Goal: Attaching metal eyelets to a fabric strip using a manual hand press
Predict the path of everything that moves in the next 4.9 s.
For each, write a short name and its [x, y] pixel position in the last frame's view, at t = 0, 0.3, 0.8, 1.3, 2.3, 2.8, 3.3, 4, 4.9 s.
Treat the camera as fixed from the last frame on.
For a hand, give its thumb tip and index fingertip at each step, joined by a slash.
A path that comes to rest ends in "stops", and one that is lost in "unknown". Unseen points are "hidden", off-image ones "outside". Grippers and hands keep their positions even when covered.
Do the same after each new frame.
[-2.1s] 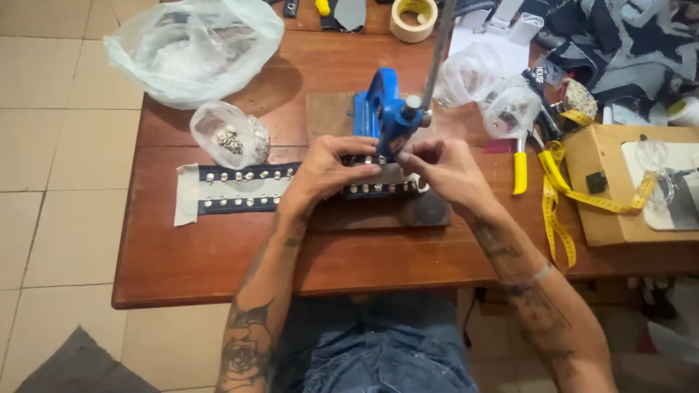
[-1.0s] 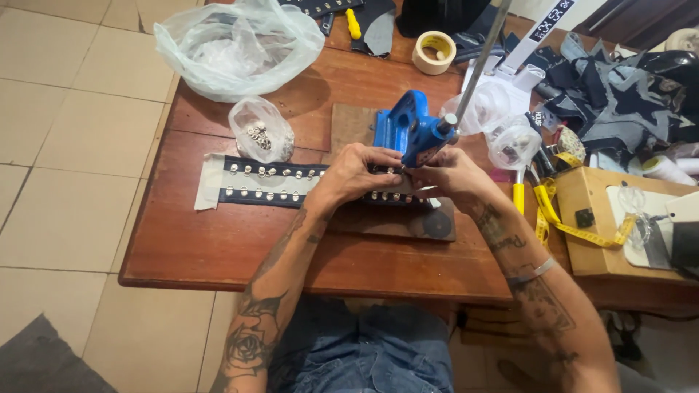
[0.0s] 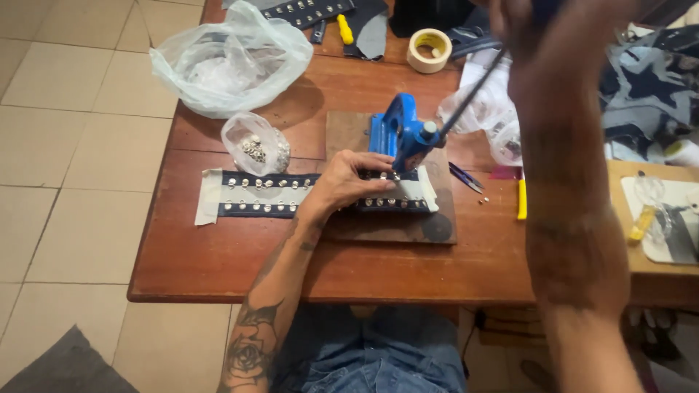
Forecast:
studded denim fabric strip: [308, 195] [310, 195] [309, 196] [309, 195] [314, 198] [304, 198] [309, 212] [299, 226] [304, 230]
hand press lever with blue grip: [481, 83] [477, 153] [458, 182] [455, 192] [462, 103] stops
left hand: [394, 189]/[395, 170] [393, 189]/[394, 171] [396, 193]/[393, 171] [398, 187]/[395, 171] [398, 189]/[398, 174] [389, 175]/[379, 172] [389, 223]/[390, 215] [379, 229]/[370, 226] [407, 248]/[409, 239]
right hand: outside/[543, 21] [601, 193]/[511, 190] [536, 237]/[482, 247] [511, 269]/[461, 269] [407, 170]/[409, 171] [401, 173]/[398, 170] [396, 225]/[394, 216] [479, 118]/[471, 117] [424, 237]/[423, 234]

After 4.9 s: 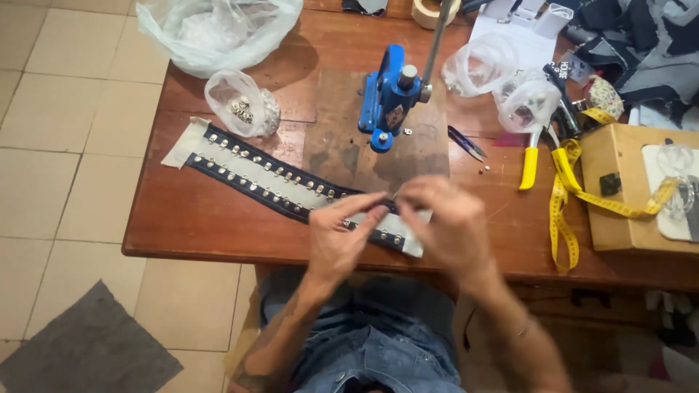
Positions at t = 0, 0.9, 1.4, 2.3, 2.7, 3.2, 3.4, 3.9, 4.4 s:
studded denim fabric strip: [288, 189] [288, 189] [295, 189] [292, 185] [291, 171] [288, 165] [281, 168] [279, 162] [292, 158]
left hand: [386, 209]/[390, 199] [396, 219]/[390, 223] [377, 207]/[377, 194] [379, 202]/[376, 196] [379, 154]/[381, 145] [380, 135]/[375, 137] [381, 134]/[374, 138] [377, 143]/[371, 119] [382, 143]/[377, 127]
right hand: [405, 197]/[403, 194] [413, 231]/[415, 226] [387, 197]/[386, 189] [383, 200]/[381, 194] [379, 158]/[384, 154] [385, 132]/[394, 143] [380, 126]/[390, 135] [391, 140]/[403, 141] [390, 135]/[405, 115]

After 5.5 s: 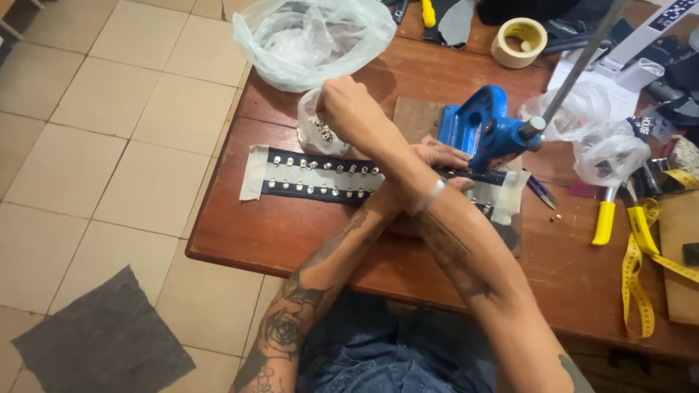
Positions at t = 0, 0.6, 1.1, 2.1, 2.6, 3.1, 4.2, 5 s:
small silver metal fastener: hidden [450, 220] hidden hidden [539, 242] [476, 172] [470, 175] [468, 173]
right hand: [320, 114]/[323, 117] [457, 219]/[446, 217] [488, 200]/[493, 190] [543, 233]/[544, 231] [532, 243]/[545, 239] [480, 177]/[483, 173] [487, 193]/[495, 187] [475, 191]/[474, 178]

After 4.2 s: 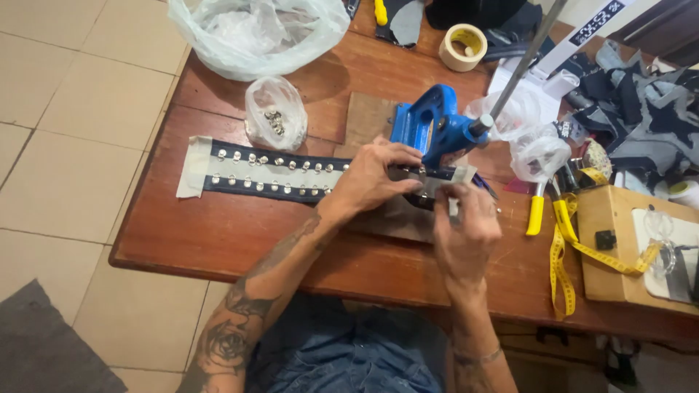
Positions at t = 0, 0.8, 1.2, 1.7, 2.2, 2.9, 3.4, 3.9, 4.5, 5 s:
right hand: [438, 189]/[446, 184] [427, 187]/[426, 174] [422, 174]/[432, 172] [427, 182]/[427, 179] [525, 215]/[525, 209] [506, 195]/[509, 187] [515, 193]/[532, 189] [501, 216]/[498, 210] [494, 221]/[495, 215] [489, 220]/[491, 213]

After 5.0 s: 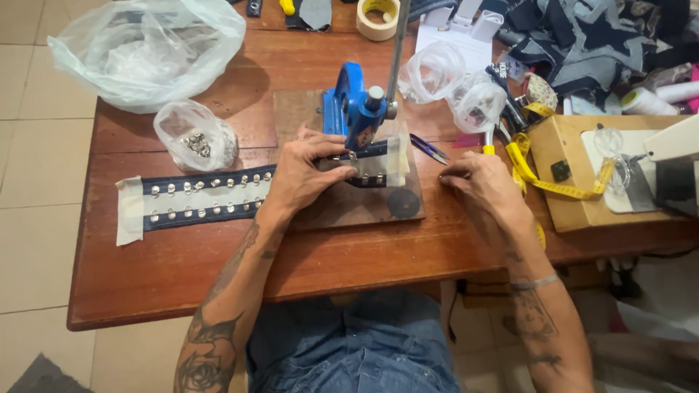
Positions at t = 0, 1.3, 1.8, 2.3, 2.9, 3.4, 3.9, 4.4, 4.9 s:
hand press lever with blue grip: [400, 38] [400, 38] [400, 38] [397, 52] [386, 99] [390, 168] [378, 179] [380, 195] [402, 4]
left hand: [355, 171]/[353, 151] [353, 165]/[355, 142] [351, 167]/[351, 145] [355, 168]/[347, 150] [351, 167]/[344, 150] [355, 169]/[346, 153] [356, 170]/[345, 150] [353, 169]/[345, 148] [331, 147]/[336, 123]
right hand: [442, 182]/[443, 176] [353, 153]/[357, 153] [361, 145]/[367, 142] unknown

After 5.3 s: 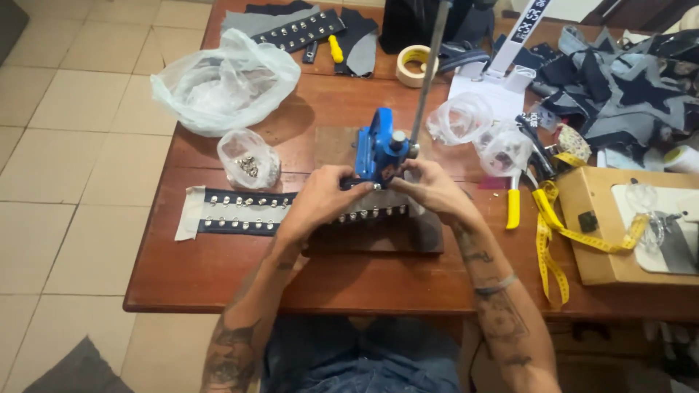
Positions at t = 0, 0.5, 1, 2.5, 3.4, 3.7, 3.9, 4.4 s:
studded denim fabric strip: [295, 213] [302, 213] [292, 220] [305, 229] [309, 234] stops
left hand: [373, 189]/[359, 190] [372, 190]/[370, 183] [368, 205]/[363, 195] [373, 230]/[372, 220] [388, 231]/[383, 221] stops
right hand: [381, 181]/[385, 175] [369, 182]/[381, 185] [384, 202]/[383, 196] [464, 119]/[459, 103] [389, 211]/[393, 180] [390, 218]/[389, 188] [393, 221]/[394, 194] [388, 221]/[388, 200]

